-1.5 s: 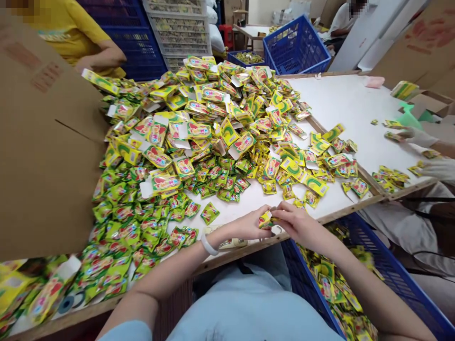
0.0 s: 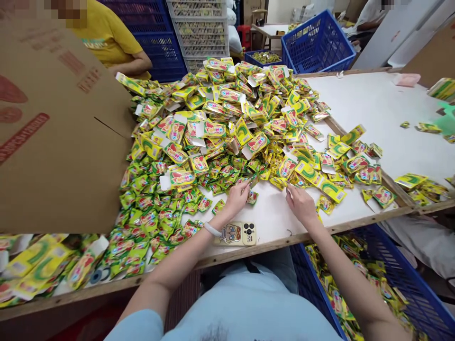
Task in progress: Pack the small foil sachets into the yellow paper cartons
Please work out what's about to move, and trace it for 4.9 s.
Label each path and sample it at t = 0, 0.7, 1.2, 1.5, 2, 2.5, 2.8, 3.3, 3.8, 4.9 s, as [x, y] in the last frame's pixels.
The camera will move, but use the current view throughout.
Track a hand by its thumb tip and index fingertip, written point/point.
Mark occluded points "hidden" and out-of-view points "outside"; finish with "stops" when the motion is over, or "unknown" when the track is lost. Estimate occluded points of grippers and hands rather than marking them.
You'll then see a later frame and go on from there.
yellow paper carton: hidden hidden [233, 144] [236, 186] [239, 229] [246, 235] [365, 180] [401, 171] hidden hidden
yellow paper carton: [179, 179] [179, 179] [179, 179] [179, 179] [179, 179] [179, 179] [179, 179] [179, 179] [179, 179] [228, 205]
bunch of foil sachets: hidden [265, 197] [286, 202] [287, 197] [254, 213] hidden hidden hidden hidden hidden
bunch of foil sachets: hidden hidden hidden hidden hidden hidden hidden [285, 212] [248, 206] [250, 221]
right hand: [286, 194]/[282, 187] [273, 198]/[272, 194] [288, 201]/[287, 194] [285, 198]/[288, 192] [258, 217]/[252, 219] [276, 235]/[269, 232] [347, 185]/[356, 184] [283, 217]/[288, 212] [246, 218]/[249, 207] [249, 229]/[248, 223]

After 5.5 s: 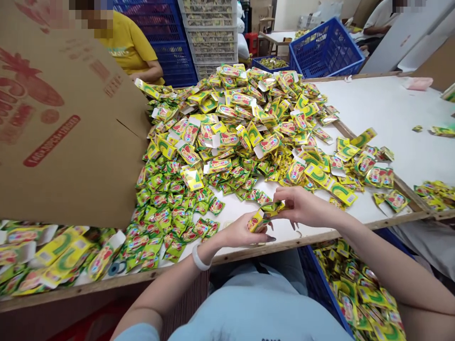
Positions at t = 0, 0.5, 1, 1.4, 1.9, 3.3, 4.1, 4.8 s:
yellow paper carton: [257, 223] [260, 224] [258, 226] [259, 235] [267, 236] [405, 170] hidden hidden
yellow paper carton: [192, 178] [192, 178] [192, 178] [192, 178] [192, 178] [192, 178] [192, 179] [225, 199]
bunch of foil sachets: [273, 208] [273, 215] [269, 215] [269, 229] hidden hidden hidden hidden
bunch of foil sachets: hidden hidden hidden hidden hidden [268, 208] [282, 217] [258, 229]
left hand: [274, 243]/[266, 233] [274, 246]/[268, 235] [274, 243]/[272, 234] [275, 249]/[268, 248] [278, 251]/[281, 227] [270, 218]/[262, 212] [195, 180]/[187, 177] [245, 200]/[248, 202]
right hand: [271, 216]/[269, 216] [277, 218]/[266, 217] [271, 214]/[271, 213] [267, 226]/[262, 229] [279, 234]/[277, 239] [275, 206]/[276, 207] [283, 220]/[276, 218] [261, 231]/[251, 228]

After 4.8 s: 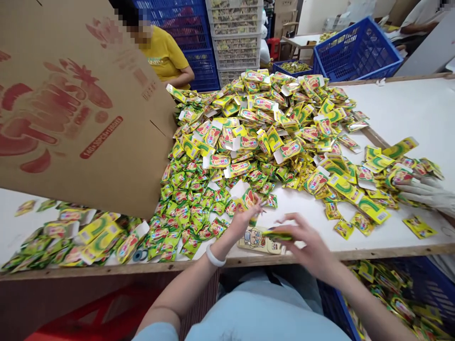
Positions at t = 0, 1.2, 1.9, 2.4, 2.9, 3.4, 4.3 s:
yellow paper carton: [247, 200] [319, 213] [420, 209] hidden hidden hidden hidden
yellow paper carton: [237, 170] [237, 170] [237, 170] [237, 170] [248, 170] [254, 203] [276, 229]
bunch of foil sachets: hidden hidden [278, 204] [279, 206] [296, 209] [286, 216] hidden
left hand: [265, 203]/[266, 206] [283, 232]/[286, 211] [263, 195]/[261, 200] [271, 201]/[275, 202] [238, 172]/[237, 173] [267, 204]/[270, 203] [286, 249]/[285, 230]
right hand: [280, 237]/[270, 233] [338, 215]/[331, 217] [289, 199]/[281, 197] [280, 209]/[275, 203] [295, 210]/[290, 206] [286, 220]/[282, 216] [292, 227]/[291, 236]

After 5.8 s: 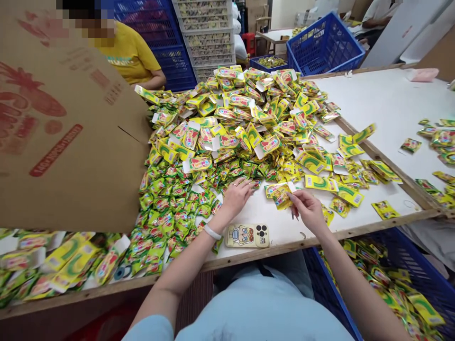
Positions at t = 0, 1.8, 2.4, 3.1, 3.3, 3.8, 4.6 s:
yellow paper carton: [198, 164] [199, 162] [243, 198] [258, 221] [257, 223] [262, 237] [258, 245]
bunch of foil sachets: [283, 200] [282, 217] [259, 221] [264, 214] [271, 219] [267, 250] [264, 234]
left hand: [251, 191]/[253, 186] [188, 162]/[187, 167] [251, 204]/[253, 199] [270, 234]/[263, 224] [268, 237]/[263, 224] [264, 252]/[261, 239] [271, 259]/[264, 254]
right hand: [290, 197]/[290, 200] [281, 218]/[276, 212] [263, 221]/[259, 218] [272, 215]/[267, 218] [278, 222]/[268, 221] [280, 251]/[266, 246] [267, 235]/[267, 239]

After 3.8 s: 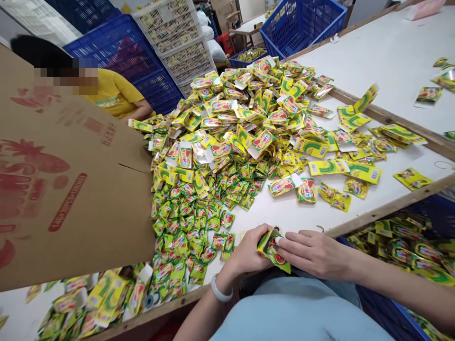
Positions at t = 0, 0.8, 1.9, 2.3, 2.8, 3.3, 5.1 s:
yellow paper carton: [284, 186] [284, 186] [284, 186] [284, 186] [284, 186] [284, 186] [405, 138]
bunch of foil sachets: [280, 257] [275, 239] hidden hidden hidden hidden hidden
bunch of foil sachets: hidden hidden [342, 199] [290, 205] [269, 203] [287, 210] hidden
left hand: [279, 258]/[274, 245] [287, 266]/[280, 260] [247, 203]/[251, 193] [249, 201]/[255, 208] [262, 208]/[262, 199] [277, 202]/[279, 194] [259, 195]/[262, 187]
right hand: [292, 257]/[278, 253] [279, 239]/[279, 244] [339, 204]/[343, 197] [298, 203]/[297, 203] [279, 205]/[282, 207] [290, 208]/[289, 204] [396, 153]/[401, 143]

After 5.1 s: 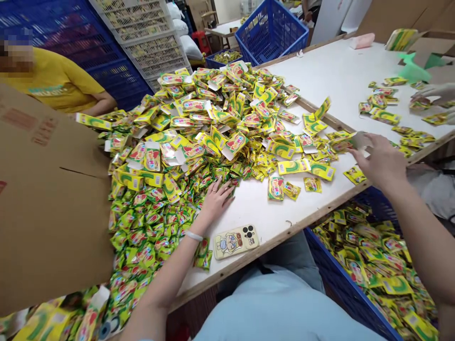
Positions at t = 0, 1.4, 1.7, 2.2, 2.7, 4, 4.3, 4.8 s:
yellow paper carton: [276, 188] [279, 188] [259, 208] [257, 202] [253, 213] hidden hidden hidden
bunch of foil sachets: [291, 191] [298, 192] [289, 192] [286, 194] [266, 196] hidden hidden hidden
handful of green foil sachets: hidden hidden hidden hidden hidden hidden [227, 201] [233, 209]
left hand: [233, 197]/[236, 189] [284, 190]/[270, 179] [264, 207]/[253, 193] [265, 212]/[258, 202] [267, 229]/[255, 206] unknown
right hand: [341, 156]/[344, 148] [298, 193]/[297, 192] [289, 193]/[290, 193] [283, 196]/[283, 194] [270, 202]/[266, 199] [317, 145]/[316, 136] [272, 181]/[271, 177] [256, 178]/[257, 172]

